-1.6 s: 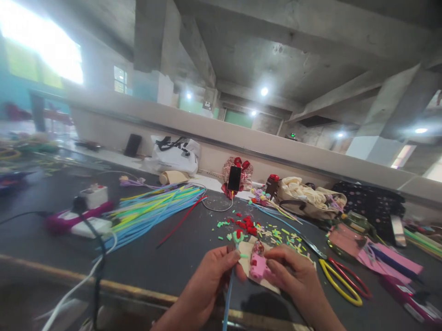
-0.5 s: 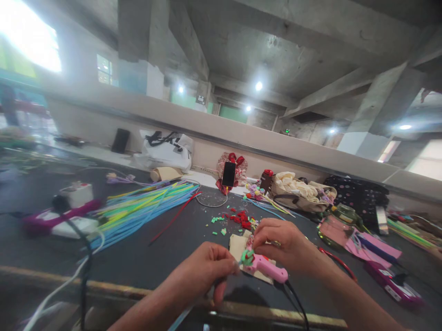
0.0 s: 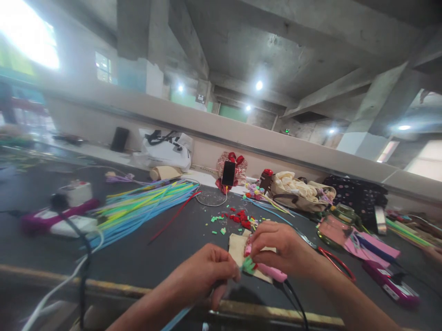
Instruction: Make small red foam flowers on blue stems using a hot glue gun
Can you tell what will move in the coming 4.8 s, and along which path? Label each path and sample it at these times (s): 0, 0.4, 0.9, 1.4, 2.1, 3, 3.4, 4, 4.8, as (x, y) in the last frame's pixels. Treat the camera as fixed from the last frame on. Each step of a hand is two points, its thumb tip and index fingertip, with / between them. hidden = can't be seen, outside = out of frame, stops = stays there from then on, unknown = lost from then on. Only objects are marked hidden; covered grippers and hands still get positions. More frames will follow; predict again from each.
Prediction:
red and green flower on blue stem: (247, 267) (247, 268) (247, 266) (247, 267) (247, 265) (236, 240) (233, 239) (230, 235) (232, 239)
left hand: (241, 273)/(242, 289) (241, 272)/(242, 288) (241, 274)/(241, 290) (241, 274)/(241, 290) (241, 271)/(243, 287) (235, 250)/(233, 262) (232, 252)/(231, 260) (230, 246)/(228, 250) (227, 253)/(230, 256)
right hand: (251, 259)/(252, 264) (251, 262)/(251, 267) (251, 256)/(250, 260) (251, 257)/(252, 264) (252, 255)/(250, 262) (263, 232)/(254, 219) (241, 258)/(232, 225) (241, 245)/(241, 252) (239, 240)/(239, 250)

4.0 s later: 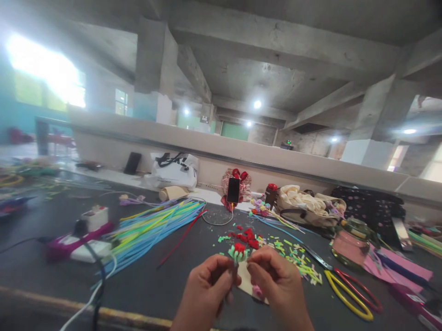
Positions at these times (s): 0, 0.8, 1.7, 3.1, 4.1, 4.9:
red and green flower on blue stem: (238, 256) (240, 260) (238, 256) (238, 256) (240, 294) (223, 310)
left hand: (239, 268)/(237, 272) (236, 275)/(239, 278) (238, 268)/(237, 274) (239, 269)/(239, 275) outside/(245, 280) outside/(238, 299)
right hand: (249, 266)/(249, 274) (246, 261)/(248, 271) (251, 258)/(245, 270) (237, 269)/(237, 274) (236, 317)/(230, 323) outside/(221, 329)

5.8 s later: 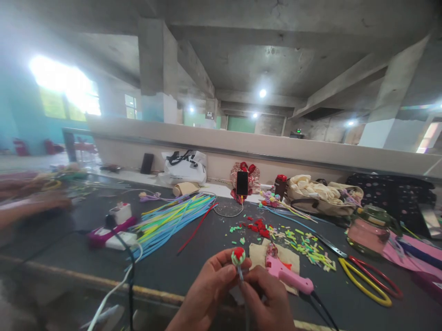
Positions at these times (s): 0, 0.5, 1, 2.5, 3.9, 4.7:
red and green flower on blue stem: (238, 259) (237, 264) (240, 265) (246, 247) (240, 253) (228, 246)
left hand: (236, 269)/(241, 254) (244, 274)/(240, 254) (244, 274)/(240, 257) (249, 268)/(252, 261) (236, 263)/(236, 272) (230, 254)/(227, 261)
right hand: (242, 285)/(240, 292) (246, 283)/(241, 277) (236, 291)/(232, 287) (249, 266)/(245, 279) (234, 264)/(232, 253) (236, 261)/(237, 251)

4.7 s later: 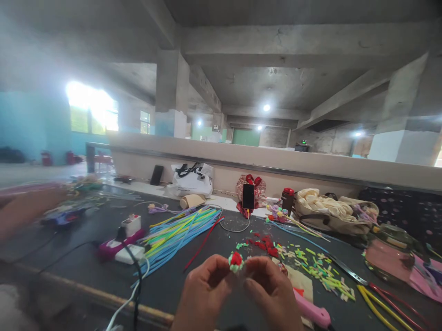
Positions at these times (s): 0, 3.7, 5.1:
red and green flower on blue stem: (236, 264) (265, 275) (280, 264)
left hand: (239, 273)/(236, 281) (265, 291)/(272, 298) (270, 278)/(275, 281)
right hand: (245, 281)/(246, 271) (258, 301)/(259, 315) (278, 279)/(276, 293)

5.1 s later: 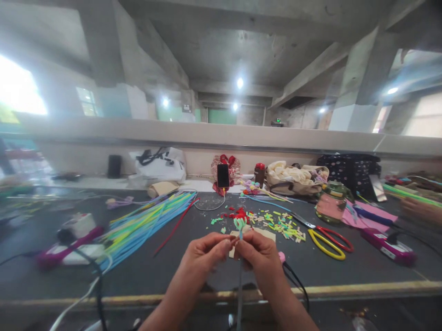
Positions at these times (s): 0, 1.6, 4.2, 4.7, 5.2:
red and green flower on blue stem: (240, 230) (228, 237) (215, 219) (216, 226) (215, 232)
scissors with yellow and red handles: (324, 238) (324, 238) (324, 238) (321, 239) (315, 242)
left hand: (231, 243)/(237, 244) (231, 246)/(226, 249) (212, 226)/(213, 228) (220, 233)/(213, 240) (223, 239)/(214, 242)
right hand: (237, 242)/(236, 254) (241, 294)/(237, 304) unknown

